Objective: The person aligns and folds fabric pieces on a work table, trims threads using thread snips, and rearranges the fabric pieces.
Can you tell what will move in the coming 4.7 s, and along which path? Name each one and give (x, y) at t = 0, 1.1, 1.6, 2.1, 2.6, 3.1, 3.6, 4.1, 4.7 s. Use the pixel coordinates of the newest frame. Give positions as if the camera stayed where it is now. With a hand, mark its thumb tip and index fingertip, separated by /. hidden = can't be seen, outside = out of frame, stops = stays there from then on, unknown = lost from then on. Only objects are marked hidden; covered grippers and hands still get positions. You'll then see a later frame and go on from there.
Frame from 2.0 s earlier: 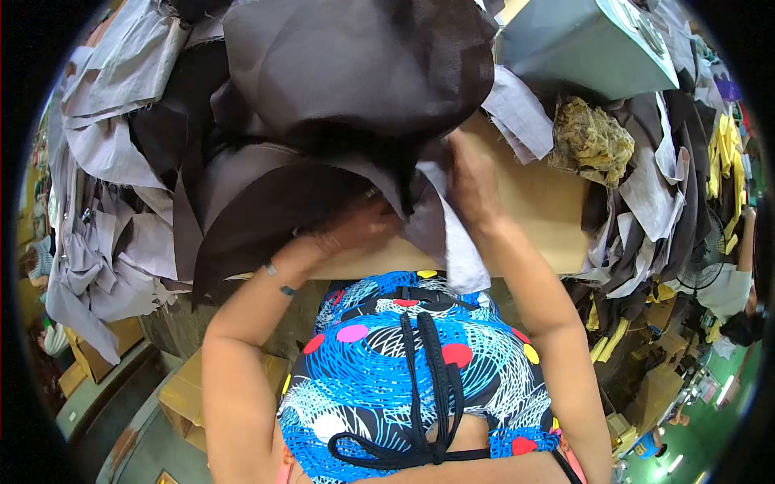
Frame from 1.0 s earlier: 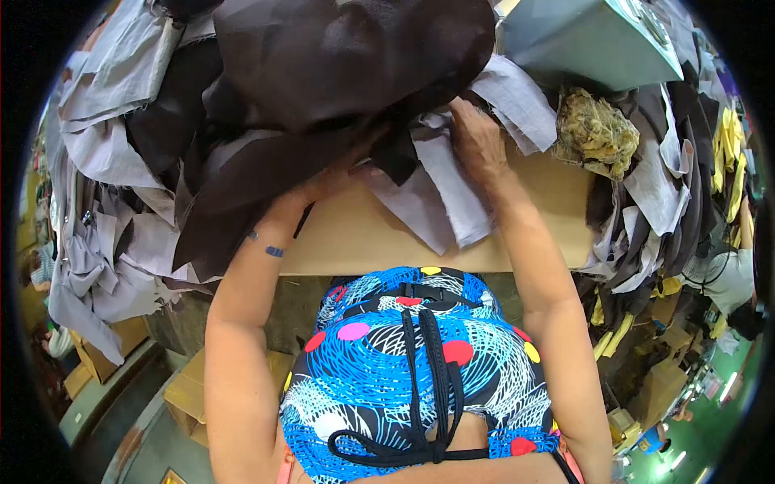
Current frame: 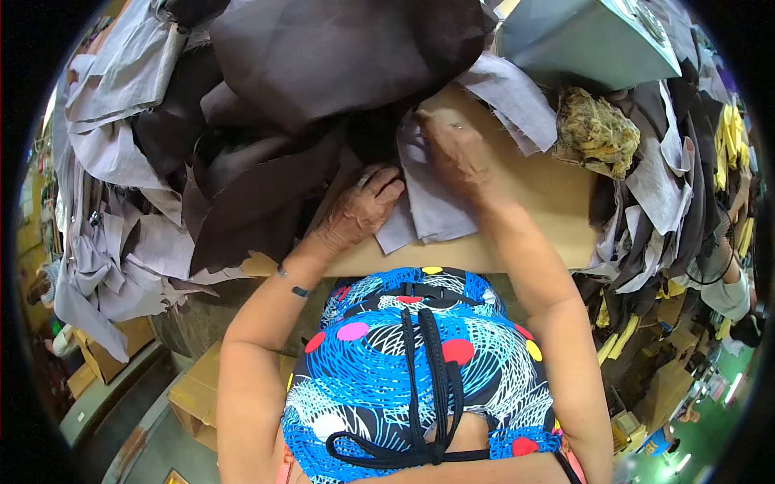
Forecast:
lilac seamed fabric piece: (412, 188) (426, 179) stops
left hand: (387, 200)/(402, 186) (427, 237)/(431, 228) (434, 232)/(436, 228) (433, 232)/(433, 229) (435, 234)/(434, 229) (435, 231)/(432, 227) (433, 231)/(429, 230) (435, 227)/(431, 222) (433, 226)/(430, 223)
right hand: (428, 131)/(417, 110) (449, 235)/(450, 229) (452, 232)/(452, 228) (452, 233)/(455, 226) (453, 232)/(456, 227) (453, 231)/(456, 226) (445, 227)/(449, 222) (449, 225)/(452, 222) (451, 221)/(454, 217)

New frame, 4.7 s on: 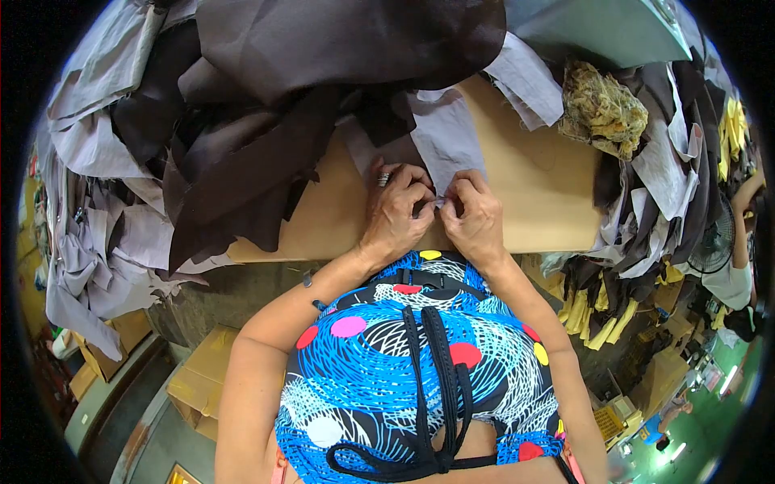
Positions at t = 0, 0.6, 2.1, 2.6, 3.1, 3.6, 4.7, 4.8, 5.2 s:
lilac seamed fabric piece: (423, 152) (423, 153) (422, 151) (428, 159) (431, 158) (434, 160) (440, 158) (437, 157) (443, 160)
left hand: (429, 204)/(427, 200) (430, 204)/(428, 200) (428, 202)/(424, 195) (420, 215)/(436, 198) (420, 218)/(442, 195) (423, 216)/(447, 196) (435, 222)/(460, 204) (431, 222)/(455, 205) (442, 228)/(466, 212)
right hand: (448, 199)/(452, 195) (443, 199)/(447, 193) (438, 187)/(446, 185) (471, 173)/(488, 137) (477, 168)/(500, 127) (480, 170)/(499, 133) (495, 169)/(495, 144) stops

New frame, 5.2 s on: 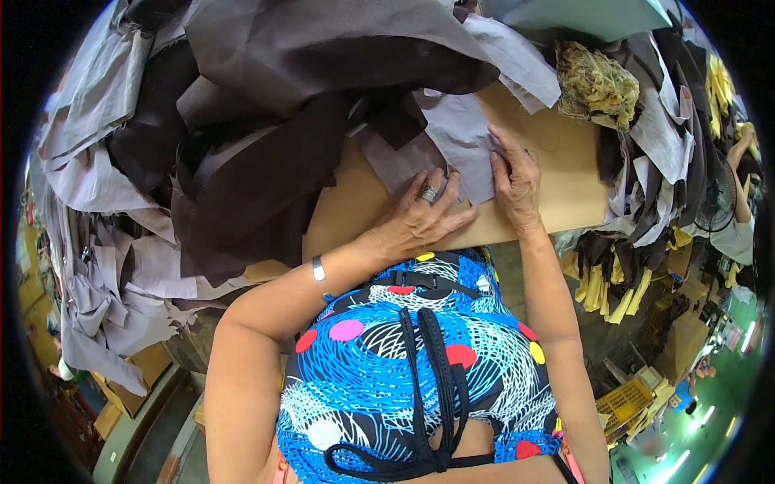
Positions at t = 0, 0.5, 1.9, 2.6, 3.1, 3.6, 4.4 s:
dark brown fabric sheet: (309, 94) (309, 94) (309, 94) (309, 94) (309, 94) (309, 94) (292, 113)
lilac seamed fabric piece: (440, 151) (440, 151) (440, 155) (446, 153) (443, 155) (440, 156) (466, 172)
left hand: (448, 219)/(470, 201) (435, 215)/(452, 189) (433, 203)/(453, 179) (438, 207)/(463, 183) (431, 213)/(458, 188) (434, 216)/(458, 191) (419, 167)/(438, 145)
right hand: (494, 154)/(491, 128) (490, 150)/(494, 112) (483, 127)/(474, 100) (522, 157)/(519, 137) (491, 124)/(508, 98) (499, 142)/(501, 120) (544, 175)/(546, 165)

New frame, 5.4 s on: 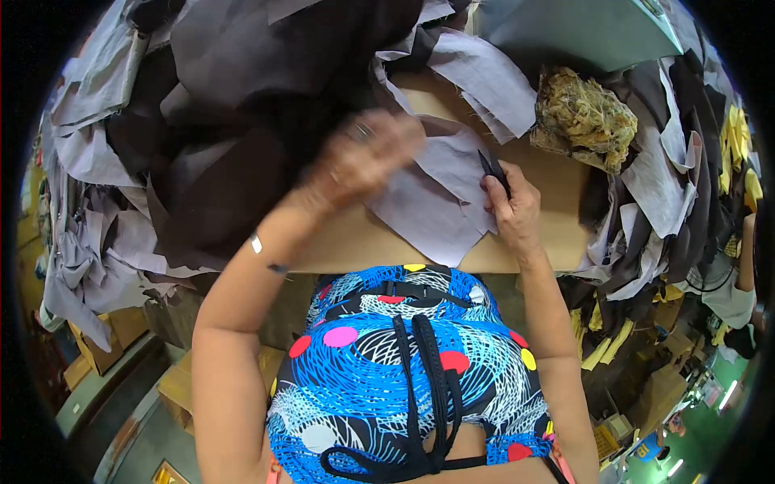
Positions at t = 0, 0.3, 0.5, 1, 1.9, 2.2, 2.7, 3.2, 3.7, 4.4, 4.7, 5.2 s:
lilac seamed fabric piece: (438, 188) (434, 179) (435, 180) (416, 177) (418, 183) (414, 190) (419, 193) (445, 192) stops
black thread snips: (496, 174) (503, 192) (487, 216) (447, 203) (406, 164) (382, 142) (372, 124) (480, 158) (558, 194) stops
left hand: (388, 154)/(418, 142) (448, 251)/(473, 228) (449, 250)/(475, 226) (434, 259)/(448, 239) (437, 266)/(454, 251) (440, 266)/(462, 249) (440, 265)/(468, 249) (432, 249)/(453, 231) (440, 248)/(463, 231) (450, 257)/(464, 248) (448, 258)/(467, 243) (438, 246)/(452, 229)
right hand: (487, 177)/(488, 166) (498, 197)/(497, 185) (493, 224)/(493, 217) (460, 212)/(459, 206) (427, 181)/(426, 169) (398, 160)/(398, 142) (391, 138)/(392, 121) (552, 198)/(552, 179) (488, 167)/(496, 159) (489, 169)/(492, 160) (486, 169)/(492, 159) (482, 161)/(489, 157)

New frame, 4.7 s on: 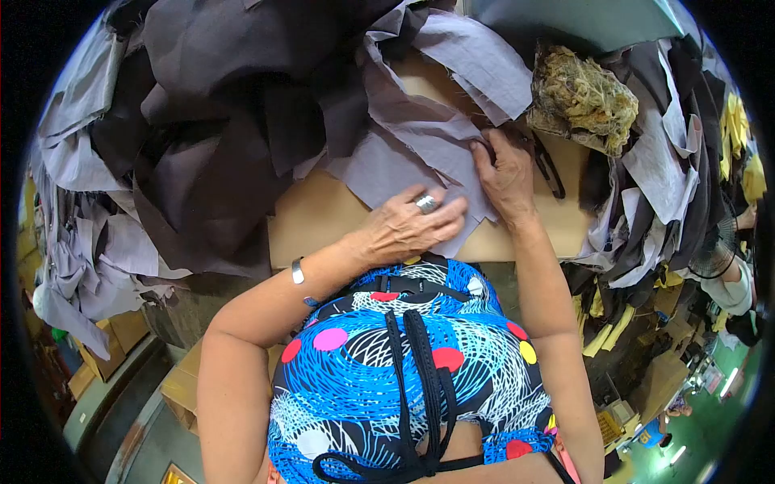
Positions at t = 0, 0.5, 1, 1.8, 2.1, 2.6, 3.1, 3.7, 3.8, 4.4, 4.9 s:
lilac seamed fabric piece: (426, 167) (427, 164) (426, 166) (427, 160) (424, 161) (427, 162) (440, 170) (448, 167) (449, 168) (437, 164) (431, 164)
left hand: (437, 234)/(457, 218) (427, 223)/(441, 205) (433, 227)/(449, 212) (415, 218)/(434, 193) (417, 217)/(431, 198) (426, 221)/(443, 201) (421, 177)/(433, 170) (426, 178)/(437, 168) (427, 185)/(441, 176) (419, 195)/(441, 179) (415, 199)/(436, 181)
right hand: (472, 143)/(477, 134) (468, 135)/(475, 131) (468, 136)/(474, 132) (462, 134)/(468, 131) (464, 132)/(469, 130) (463, 133)/(466, 130) (467, 146)/(475, 127) (445, 222)/(437, 206) (446, 223)/(437, 208) (481, 148)/(489, 141) (469, 138)/(473, 139)

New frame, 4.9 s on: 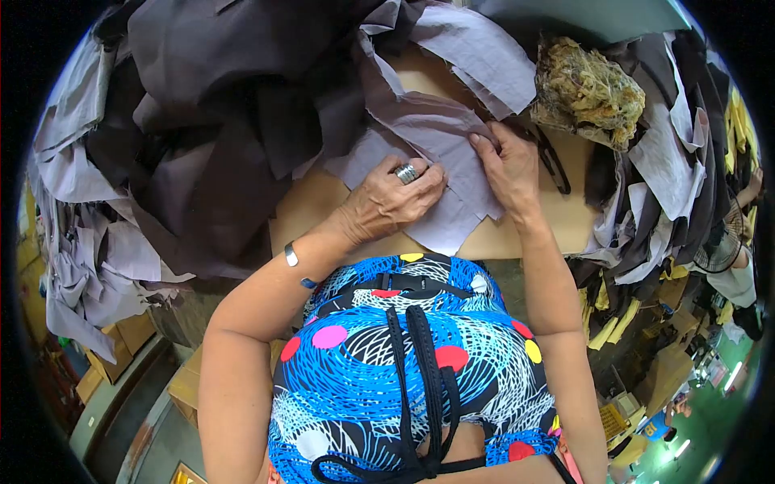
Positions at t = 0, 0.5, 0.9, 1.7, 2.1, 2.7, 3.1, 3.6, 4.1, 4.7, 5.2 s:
lilac seamed fabric piece: (436, 162) (430, 163) (429, 162) (428, 158) (428, 158) (428, 157) (425, 156) (427, 157) (420, 159) (427, 161) (430, 162)
left hand: (420, 198)/(442, 179) (424, 222)/(450, 198) (410, 208)/(429, 184) (414, 208)/(427, 186) (414, 204)/(427, 183) (401, 199)/(419, 179) (403, 197)/(414, 178) (419, 197)/(428, 180) (454, 233)/(472, 220) (390, 192)/(407, 171) (396, 189)/(410, 171)
right hand: (475, 135)/(480, 135) (470, 137)/(478, 126) (457, 131)/(466, 131) (455, 132)/(464, 127) (457, 128)/(461, 121) (449, 124)/(449, 116) (456, 123)/(449, 112) (455, 124)/(449, 112) (453, 123)/(448, 108) (443, 118)/(442, 104) (443, 116)/(441, 101)

